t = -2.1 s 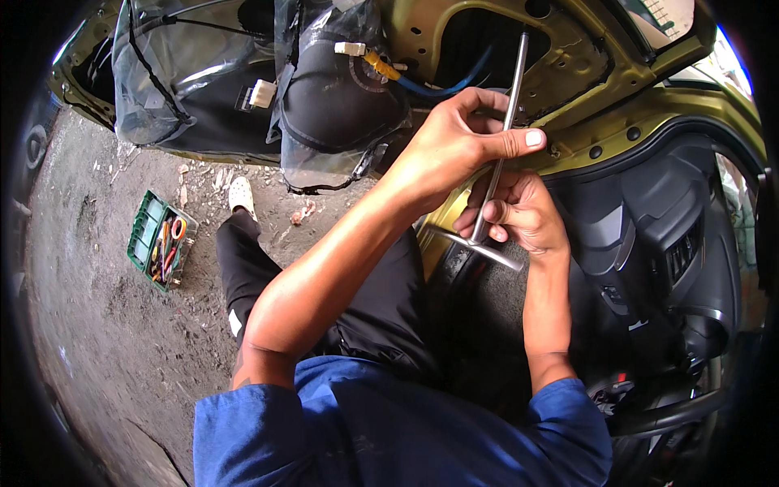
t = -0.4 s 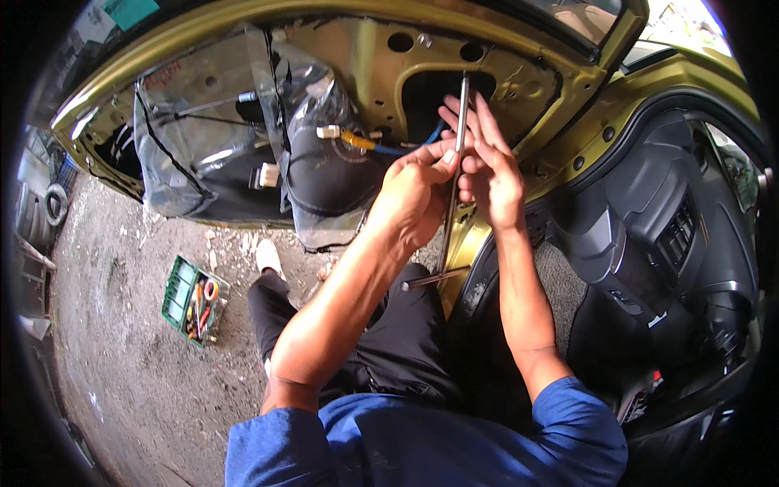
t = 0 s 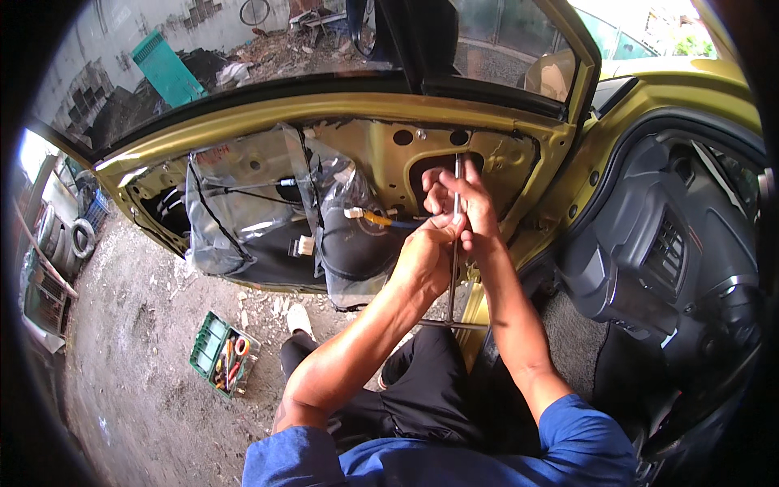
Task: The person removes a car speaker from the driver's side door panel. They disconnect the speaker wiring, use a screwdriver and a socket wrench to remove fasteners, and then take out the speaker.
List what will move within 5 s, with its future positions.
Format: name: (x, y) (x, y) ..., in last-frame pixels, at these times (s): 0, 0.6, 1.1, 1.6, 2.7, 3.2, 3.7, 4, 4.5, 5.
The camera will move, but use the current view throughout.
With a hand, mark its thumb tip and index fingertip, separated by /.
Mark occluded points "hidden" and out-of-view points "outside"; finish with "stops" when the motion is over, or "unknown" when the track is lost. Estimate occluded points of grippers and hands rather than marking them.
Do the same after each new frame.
metal T-handle socket wrench: (456, 234) (452, 234) (447, 240) (437, 329) (440, 296) (451, 276) (458, 274) (469, 272) (482, 270) (485, 264)
left hand: (455, 215)/(464, 216) (448, 211)/(455, 217) (442, 217)/(452, 230) (419, 340)/(423, 346) (435, 313)/(436, 291) (441, 292)/(446, 271) (449, 294)/(455, 269) (461, 293)/(464, 271) (480, 291)/(476, 271) (484, 284)/(480, 265)
right hand: (446, 177)/(441, 162) (439, 166)/(441, 157) (431, 174)/(446, 166) (482, 281)/(468, 276) (519, 374)/(523, 373) (535, 364)/(544, 360) (489, 256)/(488, 246) (486, 247)/(481, 243) (492, 242)/(491, 241) (491, 241)/(494, 235)

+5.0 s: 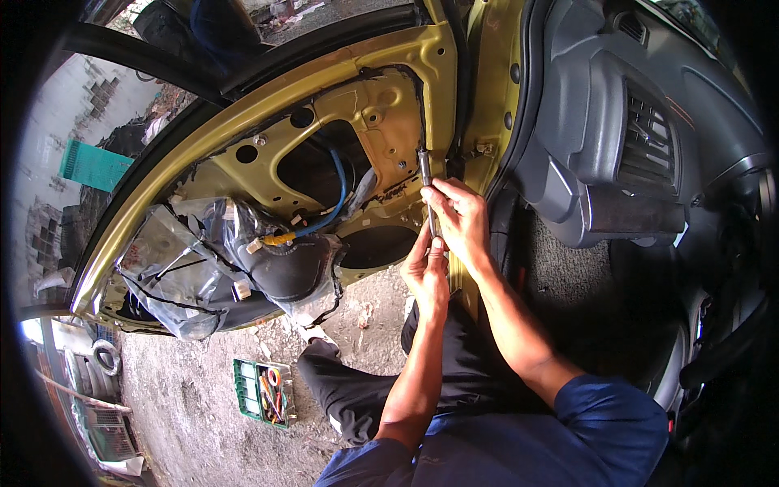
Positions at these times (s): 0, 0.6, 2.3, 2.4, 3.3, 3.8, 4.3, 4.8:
metal T-handle socket wrench: (432, 219) (429, 213) (420, 211) (420, 210) (387, 249) (404, 268) (363, 241) (345, 265)
left hand: (440, 240)/(429, 221) (436, 239)/(431, 227) (429, 247)/(420, 237) (427, 245)/(419, 235) (407, 304)/(407, 286) (401, 325)/(398, 296) (375, 322)/(367, 274) (369, 320)/(353, 268)
right hand: (426, 193)/(429, 183) (424, 187)/(426, 178) (420, 207)/(416, 199) (419, 205)/(416, 198) (401, 267)/(390, 239) (457, 313)/(467, 295) (462, 314)/(466, 305) (462, 317)/(465, 308)

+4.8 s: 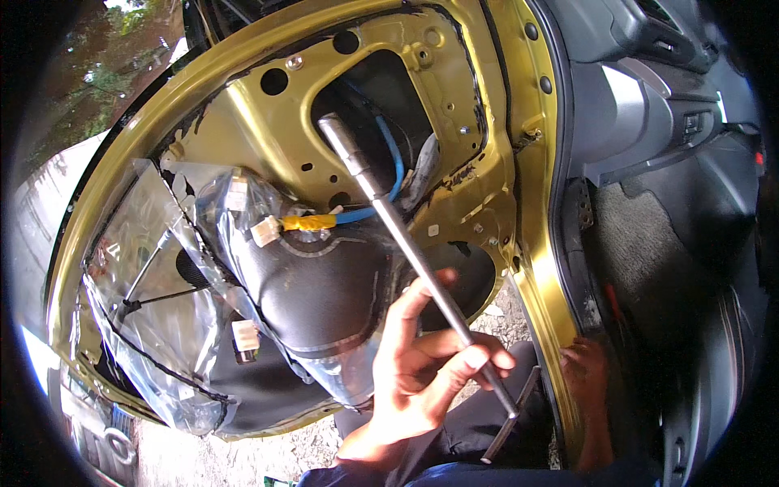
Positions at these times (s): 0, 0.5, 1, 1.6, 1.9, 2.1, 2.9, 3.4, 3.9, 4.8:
metal T-handle socket wrench: (420, 262) (385, 256) (372, 257) (358, 278) (365, 265) (353, 256) (359, 214) (309, 235) (302, 237) (382, 232)
left hand: (476, 352)/(432, 271) (419, 303)/(367, 210) (392, 287)/(349, 203) (368, 292)/(336, 198) (356, 271)/(345, 186) (312, 232)/(330, 156) (323, 185)/(340, 129) (269, 169)/(321, 116) (266, 186)/(311, 125) (303, 158)/(332, 121)
right hand: (565, 363)/(565, 352) (563, 362)/(564, 352) (564, 360)/(563, 351) (567, 359)/(565, 351) (567, 360)/(565, 351) (565, 360)/(565, 351) (563, 362)/(562, 353) (544, 373)/(543, 365) (548, 377)/(546, 368) (498, 232)/(390, 122)

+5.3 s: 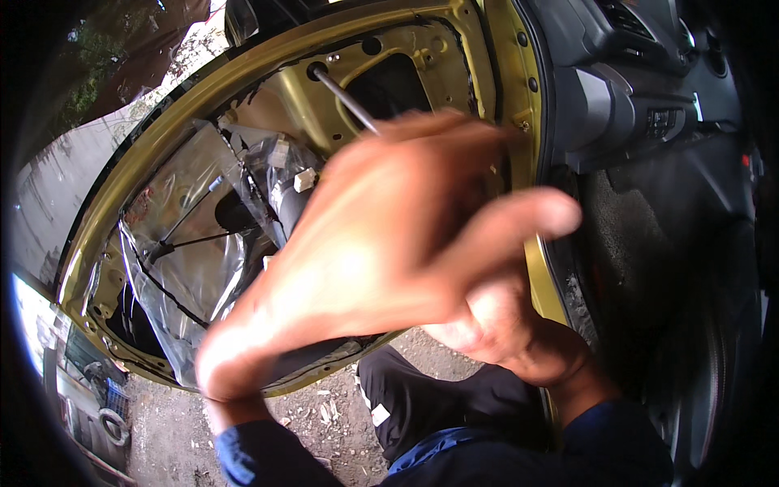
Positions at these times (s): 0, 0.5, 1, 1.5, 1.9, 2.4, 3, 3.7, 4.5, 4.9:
metal T-handle socket wrench: (369, 122) (386, 133) (386, 135) (406, 141) (406, 135) (407, 132) (408, 131) (401, 137) (415, 134) (415, 143)
left hand: (496, 199)/(473, 145) (531, 181)/(525, 183) (379, 130)/(401, 139) (394, 115)/(413, 100) (386, 103)/(399, 110) (384, 101)/(404, 94) (369, 92)/(391, 90) (345, 93)/(382, 79) (355, 89)/(383, 89) (358, 96)/(377, 92)
right hand: (472, 171)/(445, 191) (483, 163)/(481, 213) (429, 249)/(422, 186) (428, 149)/(429, 195) (411, 146)/(430, 182) (423, 151)/(430, 180) (411, 168)/(443, 181) (392, 165)/(389, 183) (416, 157)/(424, 170) (418, 176)/(430, 193)

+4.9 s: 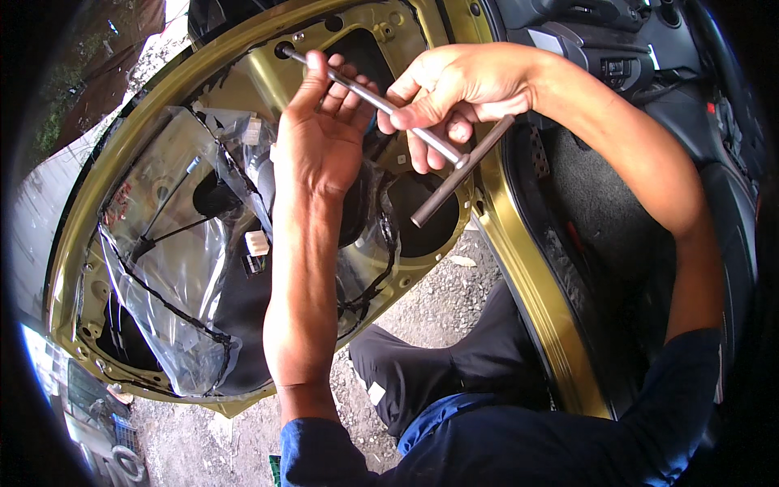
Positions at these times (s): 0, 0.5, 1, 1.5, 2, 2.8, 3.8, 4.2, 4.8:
metal T-handle socket wrench: (380, 102) (381, 95) (387, 115) (451, 186) (551, 244) (638, 264) (590, 277) (567, 276) (567, 283)
small silver bolt: hidden hidden hidden hidden hidden (583, 207) (575, 172) (552, 181) (556, 204)
left hand: (322, 68)/(340, 64) (317, 67)/(334, 61) (334, 80)/(353, 68) (337, 101)/(353, 88) (499, 149)/(506, 154) (579, 203)/(582, 198) (566, 181)/(568, 170) (540, 192)/(542, 181) (542, 219)/(549, 212)
right hand: (386, 124)/(398, 145) (378, 113)/(386, 127) (402, 148)/(406, 147) (515, 267)/(500, 245) (568, 312)/(564, 288) (614, 323)/(614, 309) (582, 325)/(579, 306) (566, 326)/(562, 306) (568, 286)/(568, 258)

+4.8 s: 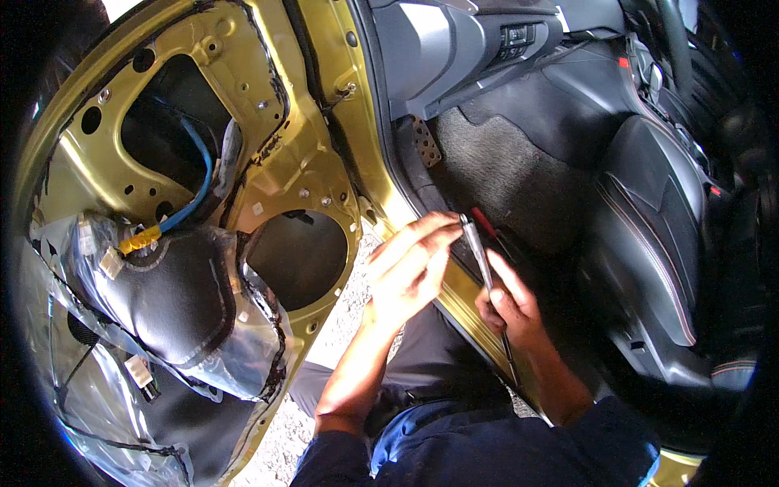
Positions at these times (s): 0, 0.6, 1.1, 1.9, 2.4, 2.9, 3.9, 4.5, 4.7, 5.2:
metal T-handle socket wrench: (491, 290) (484, 298) (483, 301) (476, 308) (469, 311) (461, 313) (456, 304) (462, 301) (478, 300) hidden
small silver bolt: (461, 218) (457, 237) (467, 252) (458, 252) (456, 249) (451, 254) (442, 262) (423, 243) (400, 225) (460, 208)
left hand: (446, 238)/(454, 231) (441, 257)/(447, 238) (439, 272)/(457, 250) (445, 261)/(447, 250) (442, 259)/(445, 238) (435, 259)/(443, 255) (423, 270)/(431, 263) (415, 248)/(415, 237) (396, 228)/(396, 222) (452, 212)/(455, 205)
right hand: (493, 294)/(485, 260) (476, 283)/(468, 237) (476, 283)/(463, 235) (473, 274)/(466, 226) (462, 274)/(460, 236) (455, 266)/(451, 232) (466, 259)/(448, 243) (475, 258)/(463, 240) (494, 262)/(481, 233) (501, 261)/(498, 247)

